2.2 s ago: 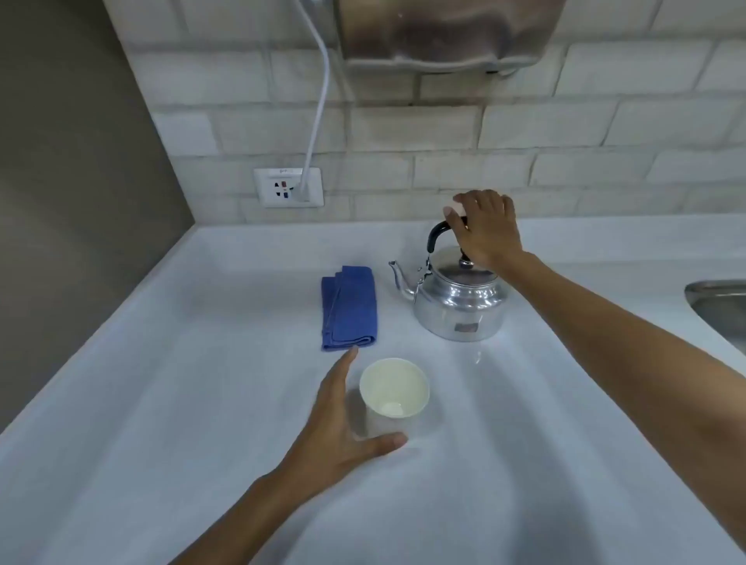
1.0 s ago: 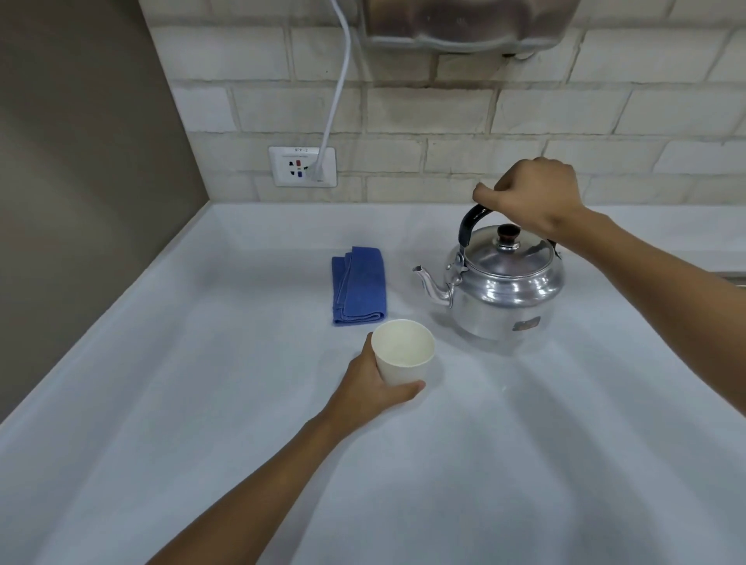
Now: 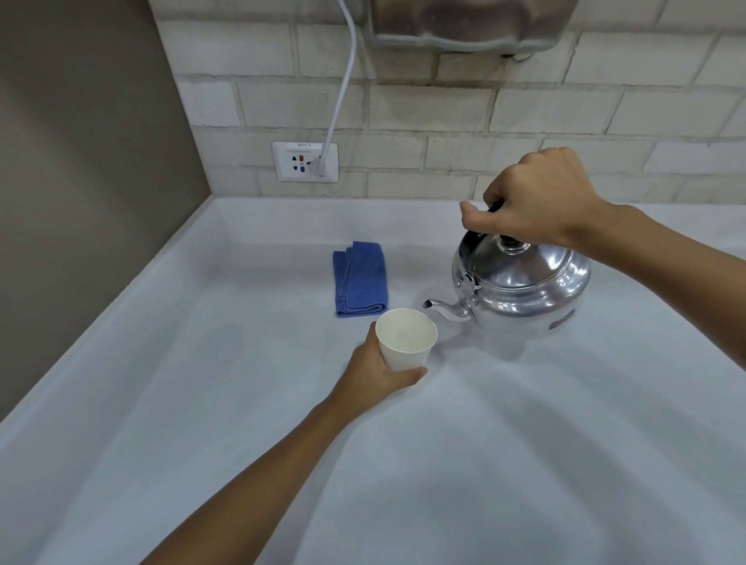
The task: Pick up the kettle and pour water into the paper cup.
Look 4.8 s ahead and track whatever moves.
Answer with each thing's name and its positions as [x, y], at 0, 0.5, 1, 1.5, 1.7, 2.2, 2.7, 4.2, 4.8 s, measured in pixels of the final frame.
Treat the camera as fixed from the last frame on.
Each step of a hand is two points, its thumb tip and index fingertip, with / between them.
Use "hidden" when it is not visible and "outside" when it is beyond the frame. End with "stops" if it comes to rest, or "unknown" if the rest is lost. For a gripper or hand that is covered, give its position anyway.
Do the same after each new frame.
silver kettle with black handle: [521, 277] [519, 275] [520, 273] [518, 271] [518, 270] [516, 270] [516, 269] [527, 265] [527, 261]
right hand: [467, 203]/[521, 216] [460, 203]/[516, 211] [457, 201]/[516, 209] [457, 200]/[515, 206] [458, 199]/[516, 204] [456, 199]/[514, 204] [457, 197]/[516, 203] [465, 195]/[522, 201] [464, 189]/[522, 195]

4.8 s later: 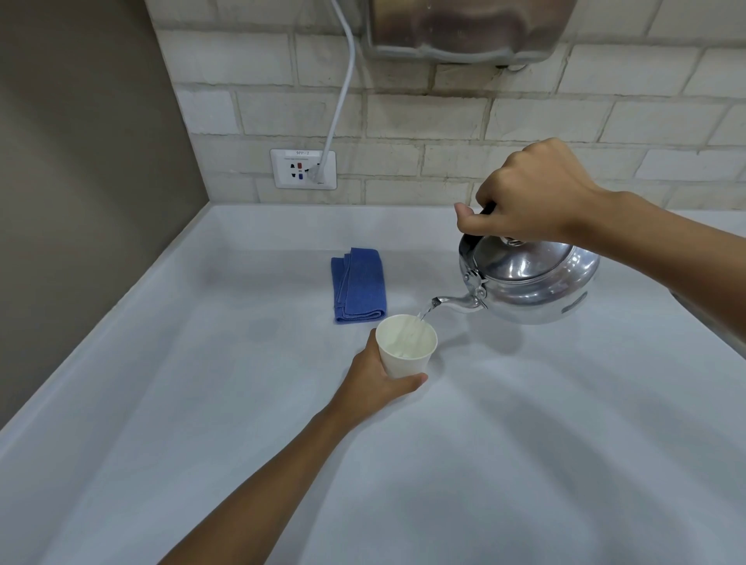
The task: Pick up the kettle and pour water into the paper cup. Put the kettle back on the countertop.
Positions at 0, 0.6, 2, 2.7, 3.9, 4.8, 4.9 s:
silver kettle with black handle: [529, 269] [530, 269] [531, 269] [525, 270] [480, 271] [460, 264] [460, 263]
right hand: [463, 198]/[520, 204] [463, 197]/[520, 203] [466, 194]/[523, 204] [463, 196]/[517, 205] [469, 184]/[500, 202] [451, 178]/[475, 207] [454, 179]/[466, 193]

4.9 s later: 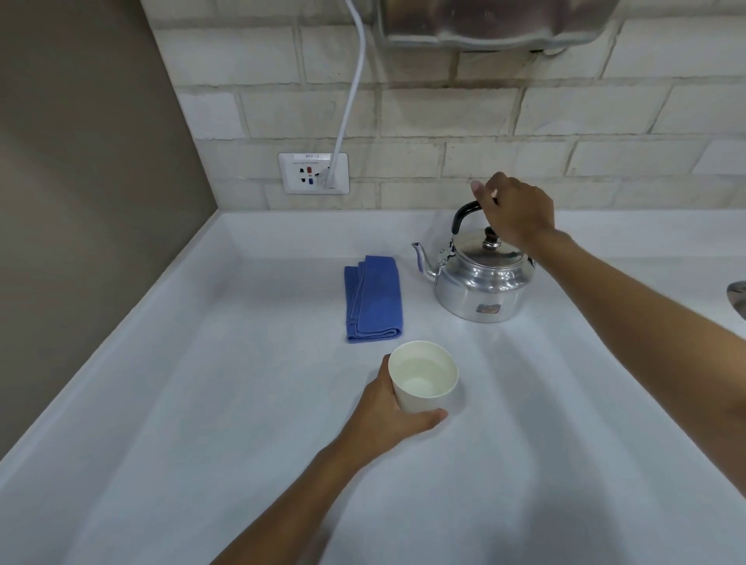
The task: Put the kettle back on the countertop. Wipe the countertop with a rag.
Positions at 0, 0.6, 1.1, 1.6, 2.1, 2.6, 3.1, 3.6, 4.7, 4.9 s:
folded blue rag: [373, 299] [373, 299] [373, 301] [382, 350] [381, 337] [326, 368] [307, 470] [325, 519] [409, 560] [402, 562]
left hand: [448, 415]/[420, 356] [354, 338]/[350, 309] [389, 282]/[376, 263] [402, 344]/[416, 318] [401, 329]/[405, 301] [348, 349]/[340, 319] [330, 443]/[320, 392] [349, 488]/[341, 431] [440, 514]/[431, 452] [341, 447]/[335, 397]
right hand: [478, 183]/[492, 198] [480, 375]/[490, 340] [481, 376]/[491, 338] [479, 377]/[490, 339] [475, 375]/[489, 341] [474, 374]/[489, 341] [475, 376]/[490, 344] [475, 376]/[489, 344] [476, 374]/[491, 343] [494, 387]/[509, 355]

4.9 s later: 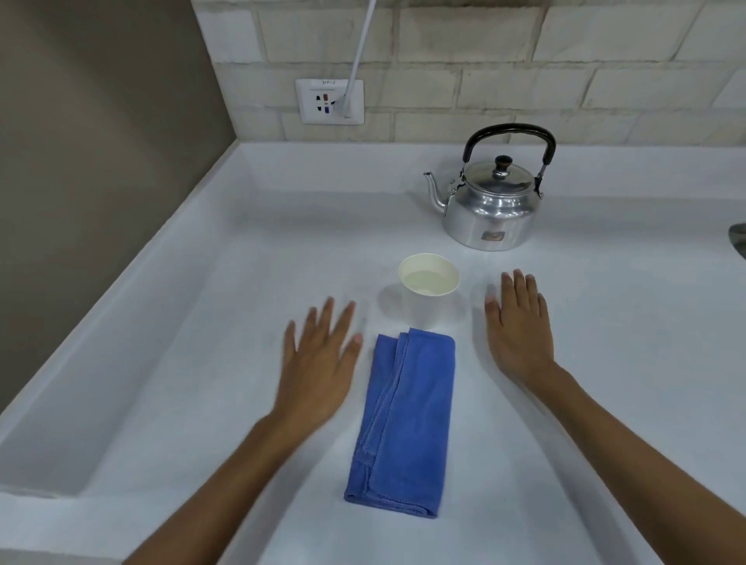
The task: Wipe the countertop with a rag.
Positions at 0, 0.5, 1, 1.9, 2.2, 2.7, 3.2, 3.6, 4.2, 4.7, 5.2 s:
folded blue rag: [404, 422] [403, 420] [532, 411] [519, 320] [517, 344] [494, 323] [503, 346] [547, 324] [532, 363] [482, 409] [487, 403]
left hand: [355, 335]/[350, 296] [344, 319]/[332, 289] [344, 322]/[331, 288] [346, 322]/[332, 287] [346, 321]/[330, 286] [345, 320]/[330, 285] [345, 322]/[329, 286] [345, 322]/[331, 287] [344, 321]/[330, 287] [343, 316]/[332, 288] [521, 383]/[503, 334]
right hand: [492, 298]/[509, 273] [369, 389]/[397, 342] [505, 377]/[516, 354] [496, 301]/[507, 271] [497, 330]/[486, 295] [471, 317]/[455, 287] [480, 335]/[479, 296] [524, 314]/[526, 279] [505, 348]/[509, 306] [481, 348]/[487, 310] [521, 309]/[522, 283]

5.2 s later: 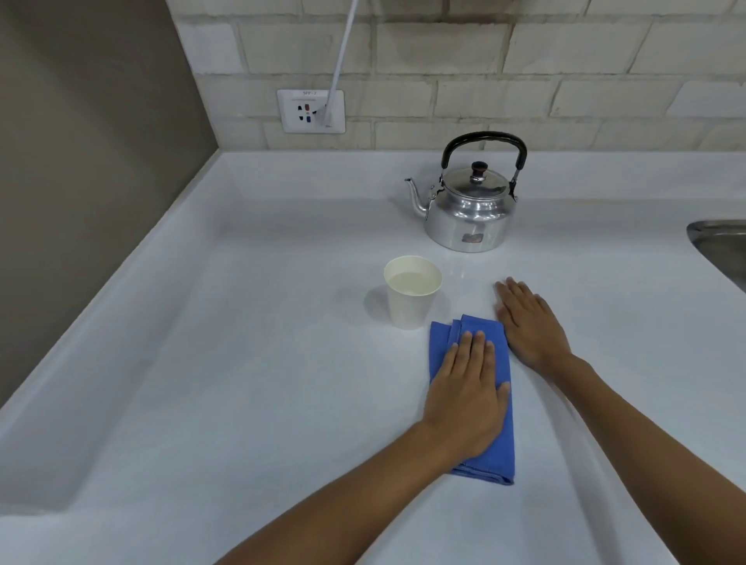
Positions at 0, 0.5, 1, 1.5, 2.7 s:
folded blue rag: [472, 397] [386, 426] [344, 337] [332, 294] [367, 243]
left hand: [504, 376]/[485, 330] [405, 400]/[399, 376] [365, 309]/[356, 279] [354, 275]/[354, 249] [384, 230]/[383, 212]

